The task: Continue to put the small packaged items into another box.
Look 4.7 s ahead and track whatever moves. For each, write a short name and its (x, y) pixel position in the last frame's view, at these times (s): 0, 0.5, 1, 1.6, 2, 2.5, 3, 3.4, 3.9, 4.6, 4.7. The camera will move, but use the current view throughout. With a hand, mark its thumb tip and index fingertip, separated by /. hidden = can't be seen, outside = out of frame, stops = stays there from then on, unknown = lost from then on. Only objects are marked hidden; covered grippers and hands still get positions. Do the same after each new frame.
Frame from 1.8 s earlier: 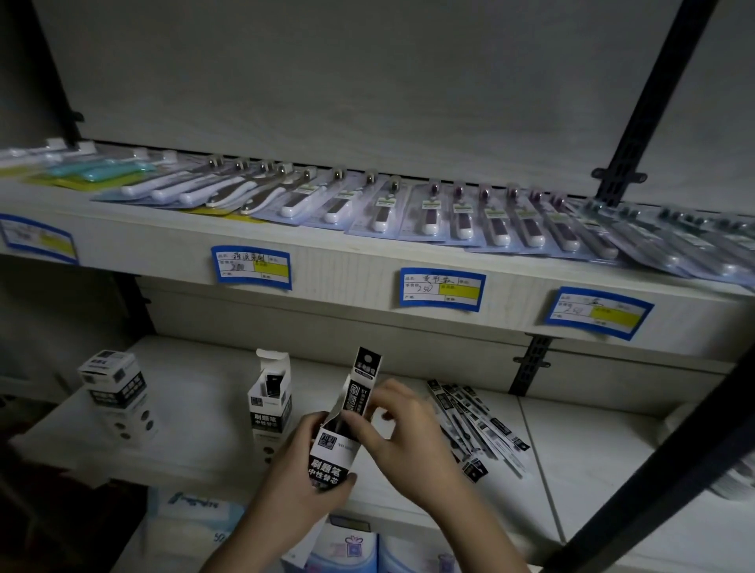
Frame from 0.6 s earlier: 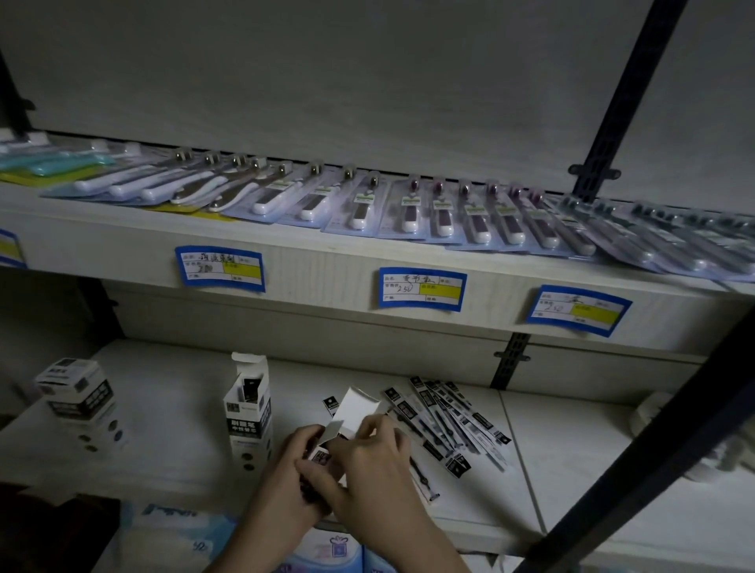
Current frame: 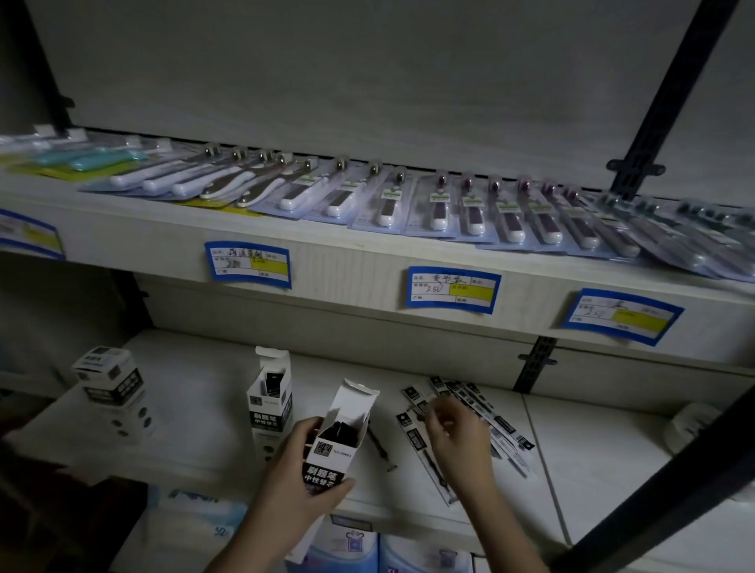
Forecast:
black and white pen refill box: (327, 470) (315, 471) (318, 470) (333, 466) (337, 465) (340, 470) (345, 470) (346, 473) (315, 472) (286, 466) (288, 465)
packaged pen refill: (426, 457) (419, 454) (416, 447) (403, 380) (362, 410) (359, 429) (363, 433) hidden hidden hidden hidden
packaged pen refill: (377, 444) (377, 444) (377, 444) (377, 444) (377, 444) (377, 444) (377, 444) (377, 444) (377, 444) (362, 426) (365, 433)
left hand: (352, 491)/(332, 424) (342, 491)/(321, 424) (343, 492)/(325, 430) (359, 484)/(333, 414) (358, 485)/(342, 417) (364, 487)/(351, 428) (364, 490)/(358, 430) (368, 495)/(354, 431) (339, 486)/(320, 425) (306, 482)/(288, 421) (307, 482)/(290, 423)
right hand: (427, 413)/(420, 418) (422, 460)/(425, 456) (422, 462)/(415, 456) (398, 367)/(404, 402) (349, 416)/(355, 408) (355, 434)/(356, 442) (365, 435)/(354, 432) (328, 474)/(354, 484) (393, 410)/(383, 410) (375, 441)/(375, 441) (385, 449)/(379, 449)

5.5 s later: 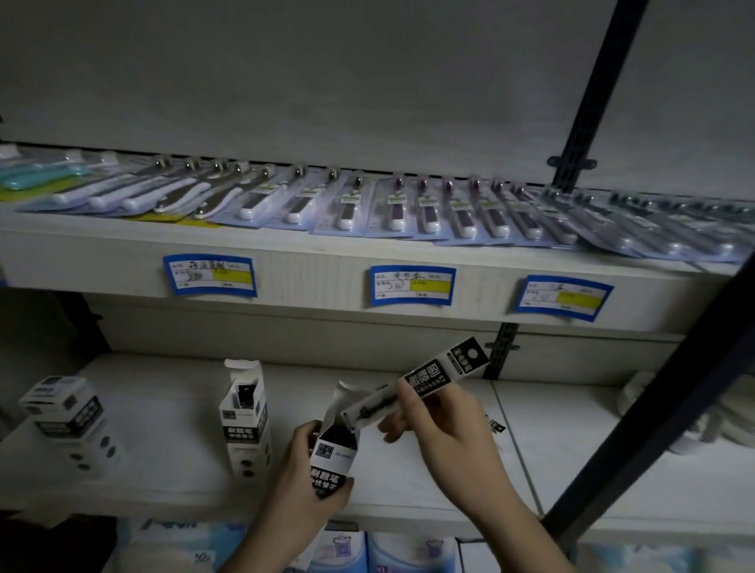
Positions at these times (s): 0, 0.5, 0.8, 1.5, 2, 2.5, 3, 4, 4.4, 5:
black and white pen refill box: (330, 470) (335, 475) (339, 477) (342, 472) (346, 469) (338, 462) (338, 473) (310, 476) (316, 474) (330, 469)
packaged pen refill: (413, 385) (376, 421) (371, 442) (375, 439) (366, 443) hidden hidden hidden hidden hidden
packaged pen refill: hidden hidden hidden hidden hidden hidden hidden (442, 403) (442, 410) (396, 393)
left hand: (353, 484)/(328, 425) (360, 484)/(334, 420) (365, 488)/(341, 425) (365, 488)/(348, 427) (367, 483)/(355, 426) (351, 472)/(332, 418) (357, 491)/(340, 426) (332, 488)/(309, 431) (338, 487)/(318, 429) (356, 485)/(335, 424)
right hand: (398, 382)/(389, 411) (361, 424)/(381, 412) (351, 440)/(350, 435) (366, 434)/(357, 436) (361, 445)/(350, 443) (323, 458)/(339, 467) (363, 439)/(359, 434) (444, 414)/(439, 407) (448, 423)/(436, 421) (384, 397)/(383, 420)

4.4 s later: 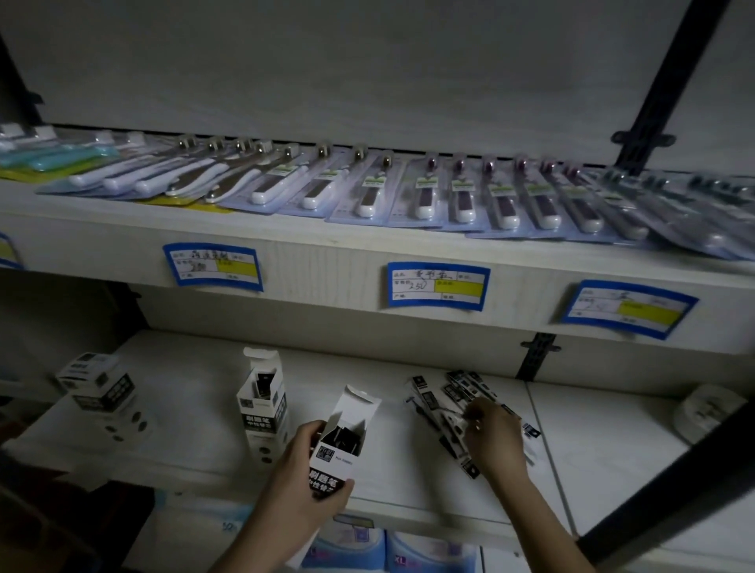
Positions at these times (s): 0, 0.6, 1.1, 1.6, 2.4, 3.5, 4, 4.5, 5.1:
black and white pen refill box: (330, 473) (344, 470) (334, 475) (342, 475) (346, 475) (350, 467) (344, 465) (350, 467) (351, 459)
packaged pen refill: (470, 412) (415, 405) (397, 396) (390, 414) (368, 433) (363, 438) hidden hidden hidden
packaged pen refill: hidden hidden hidden hidden hidden hidden hidden (437, 412) (449, 401)
left hand: (353, 487)/(335, 426) (370, 489)/(351, 423) (360, 492)/(342, 424) (368, 490)/(355, 427) (369, 493)/(358, 424) (375, 477)/(354, 410) (364, 475)/(347, 415) (374, 477)/(356, 419) (374, 472)/(360, 420)
right hand: (475, 428)/(462, 424) (400, 409)/(399, 433) (388, 400)/(389, 424) (381, 411)/(391, 418) (364, 433)/(368, 447) (357, 453)/(354, 422) (436, 413)/(422, 409) (446, 424)/(449, 429) (469, 423)/(459, 410)

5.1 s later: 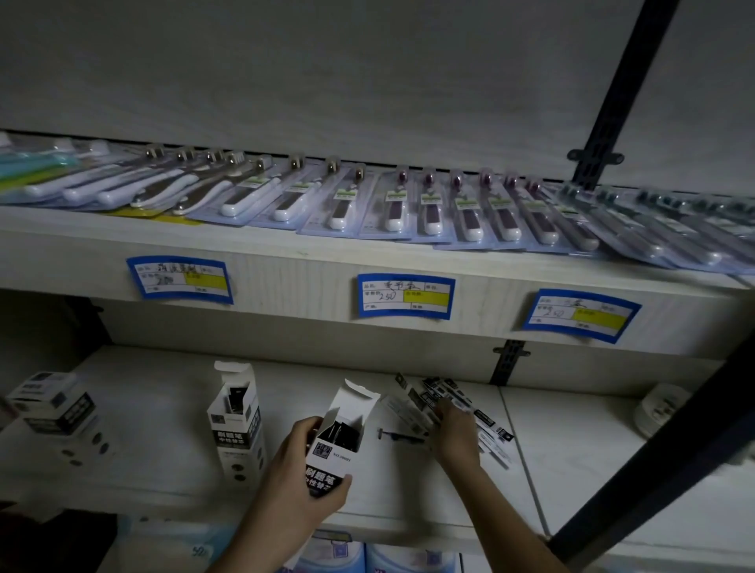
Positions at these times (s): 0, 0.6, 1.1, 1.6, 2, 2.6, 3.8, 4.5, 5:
black and white pen refill box: (326, 471) (325, 475) (318, 479) (319, 486) (323, 490) (324, 489) (326, 475) (317, 476) (316, 476)
packaged pen refill: (425, 409) (403, 384) (391, 387) (362, 438) (350, 447) (339, 460) hidden hidden hidden
packaged pen refill: (419, 439) (419, 439) (419, 439) (419, 439) (419, 439) (419, 439) (419, 439) (425, 439) (441, 433)
left hand: (350, 483)/(335, 431) (348, 487)/(330, 428) (343, 489)/(322, 432) (345, 503)/(323, 434) (347, 499)/(323, 438) (345, 498)/(323, 426) (350, 481)/(334, 423) (345, 482)/(323, 430) (341, 484)/(321, 435)
right hand: (444, 430)/(434, 417) (388, 393)/(404, 383) (365, 409)/(388, 376) (334, 447)/(334, 451) (322, 464)/(339, 460) (316, 469)/(324, 479) (427, 406)/(420, 410) (431, 441)/(422, 433) (432, 430)/(429, 439)

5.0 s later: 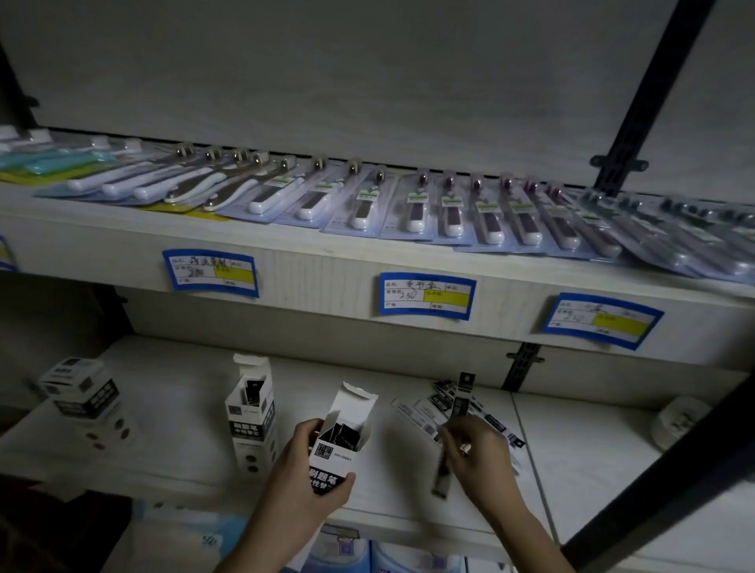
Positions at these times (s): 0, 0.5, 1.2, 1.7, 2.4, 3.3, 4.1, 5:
packaged pen refill: (453, 435) (425, 389) (353, 411) (358, 418) (353, 445) hidden hidden hidden
left hand: (353, 480)/(335, 430) (355, 481)/(341, 427) (344, 477)/(333, 429) (354, 476)/(342, 422) (360, 495)/(352, 422) (360, 496)/(357, 432) (358, 486)/(336, 421) (367, 477)/(354, 430)
right hand: (444, 432)/(441, 440) (415, 395)/(440, 394) (340, 423)/(362, 425) (343, 426)/(345, 427) (318, 458)/(329, 458) (348, 467)/(325, 444) (345, 458)/(336, 444) (342, 429)/(357, 441)

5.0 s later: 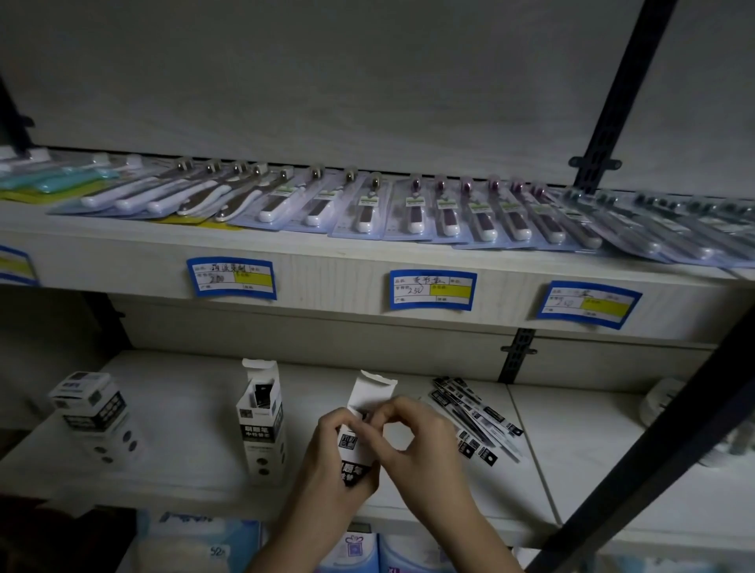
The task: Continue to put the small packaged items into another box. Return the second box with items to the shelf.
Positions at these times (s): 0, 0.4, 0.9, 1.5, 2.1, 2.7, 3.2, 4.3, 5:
black and white pen refill box: (355, 458) (351, 464) (350, 457) (358, 457) (372, 468) (288, 480) (143, 449) (147, 427) (137, 426)
left hand: (379, 467)/(365, 422) (372, 470)/(356, 432) (377, 461)/(347, 415) (386, 456)/(358, 408) (389, 469)/(369, 420) (312, 468)/(277, 407) (178, 442)/(145, 379) (173, 427)/(146, 384) (171, 431)/(133, 378)
right hand: (355, 421)/(370, 432) (343, 424)/(369, 367) (361, 429)/(349, 401) (367, 428)/(354, 400) (387, 445)/(373, 418) (390, 436)/(382, 422) (263, 440)/(253, 431) (228, 461)/(218, 457) (277, 476)/(265, 474)

